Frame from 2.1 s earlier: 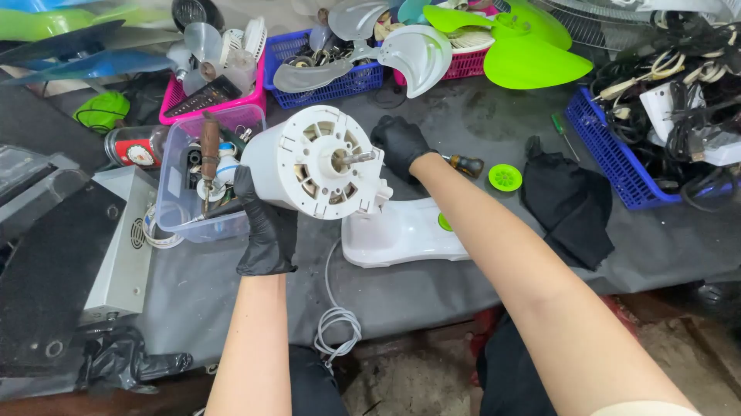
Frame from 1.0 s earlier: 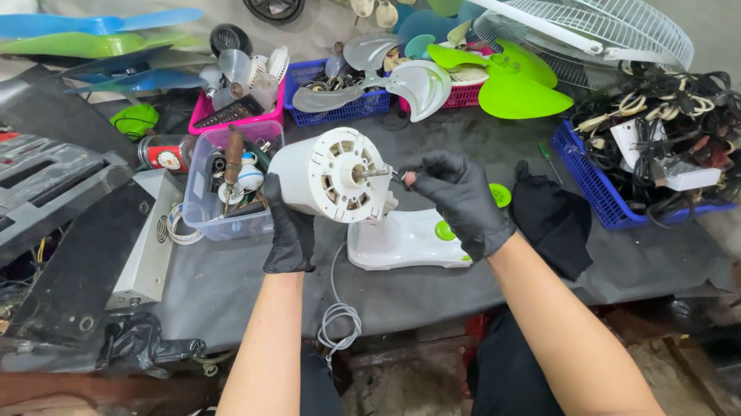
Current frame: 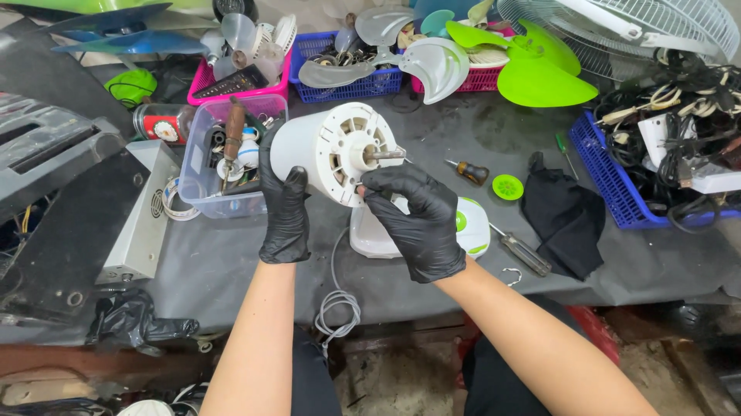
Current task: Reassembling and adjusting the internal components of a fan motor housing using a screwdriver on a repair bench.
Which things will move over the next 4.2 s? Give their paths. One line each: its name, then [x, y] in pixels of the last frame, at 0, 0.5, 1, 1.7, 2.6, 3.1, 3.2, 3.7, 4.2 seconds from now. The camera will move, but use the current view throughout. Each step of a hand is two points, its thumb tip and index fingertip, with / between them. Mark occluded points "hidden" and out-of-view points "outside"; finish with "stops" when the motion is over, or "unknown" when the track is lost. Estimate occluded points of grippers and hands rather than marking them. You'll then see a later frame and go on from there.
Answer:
left hand: [303, 162]/[275, 126] [305, 166]/[270, 130] [304, 166]/[272, 130] [303, 163]/[271, 130] [305, 162]/[270, 127] [306, 161]/[271, 127] [304, 160]/[269, 126] [301, 161]/[268, 125] [296, 187]/[264, 128]
right hand: [359, 187]/[367, 178] [364, 184]/[357, 185] [364, 184]/[357, 184] [369, 192]/[356, 184] [352, 183]/[351, 176] [357, 175]/[356, 175] [358, 177]/[357, 178] [412, 156]/[419, 156] [376, 148]/[378, 138]

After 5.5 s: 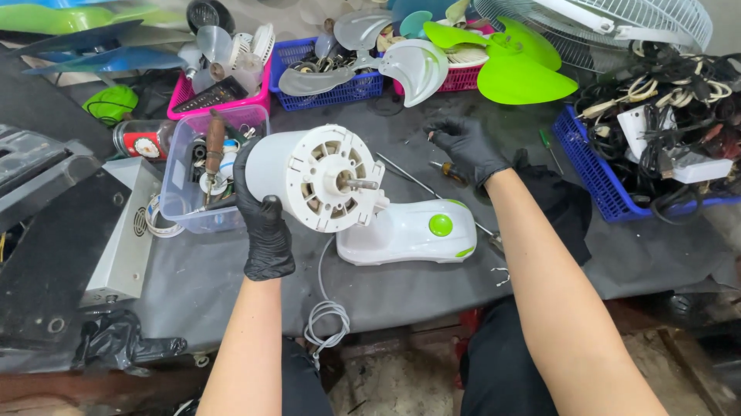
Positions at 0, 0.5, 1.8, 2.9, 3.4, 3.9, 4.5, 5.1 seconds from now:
small metal screw: hidden [410, 141] [307, 178] hidden hidden hidden hidden hidden
left hand: [265, 203]/[244, 142] [268, 202]/[247, 143] [270, 199]/[243, 147] [282, 194]/[252, 150] [278, 192]/[252, 149] [279, 191]/[251, 149] [279, 191]/[247, 146] [278, 185]/[247, 148]
right hand: [429, 134]/[426, 127] [420, 147]/[417, 141] [309, 175]/[304, 167] [313, 174]/[296, 136] [317, 166]/[305, 129] [314, 169]/[317, 151] [319, 144]/[313, 130] [456, 184]/[468, 161]

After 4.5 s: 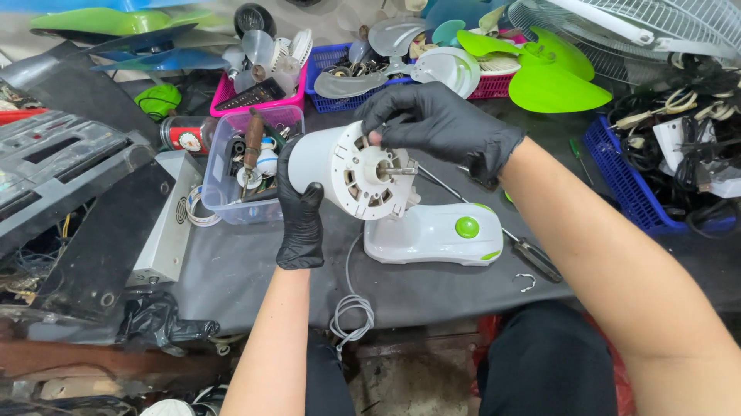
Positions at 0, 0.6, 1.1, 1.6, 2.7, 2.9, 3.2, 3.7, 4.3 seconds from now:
stubby orange and black screwdriver: hidden [486, 177] [496, 125] [431, 125] [406, 144] [406, 146] [399, 151] [396, 153] [393, 153]
left hand: [319, 183]/[289, 140] [317, 178]/[288, 142] [320, 178]/[290, 143] [323, 180]/[294, 146] [322, 176]/[290, 143] [323, 177]/[289, 142] [324, 174]/[290, 142] stops
right hand: [364, 139]/[360, 126] [484, 187]/[497, 164] [494, 125]/[500, 110] [427, 135]/[443, 87] [410, 132]/[400, 109] [405, 141]/[398, 118] [403, 155]/[395, 121] [408, 157]/[409, 122] [404, 154]/[405, 118]

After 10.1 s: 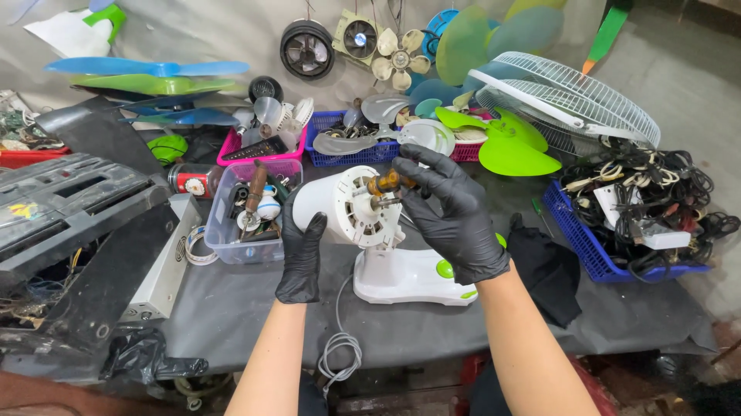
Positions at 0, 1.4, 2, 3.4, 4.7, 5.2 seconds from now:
right hand: [401, 185]/[395, 160] [393, 181]/[399, 160] [388, 191]/[392, 169] [389, 188]/[389, 169] [387, 191]/[387, 156] [395, 184]/[396, 146]

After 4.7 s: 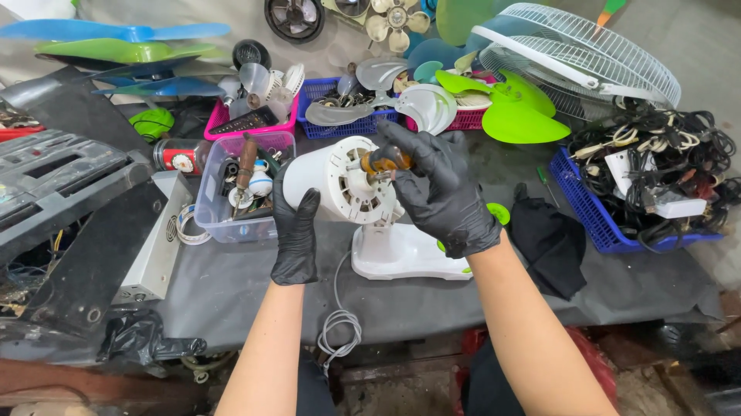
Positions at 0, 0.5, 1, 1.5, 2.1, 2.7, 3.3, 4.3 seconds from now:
right hand: [383, 166]/[382, 127] [392, 158]/[392, 115] [382, 168]/[392, 135] [391, 165]/[390, 132] [382, 158]/[390, 131] [387, 154]/[394, 118] [383, 163]/[383, 133] [377, 161]/[379, 136]

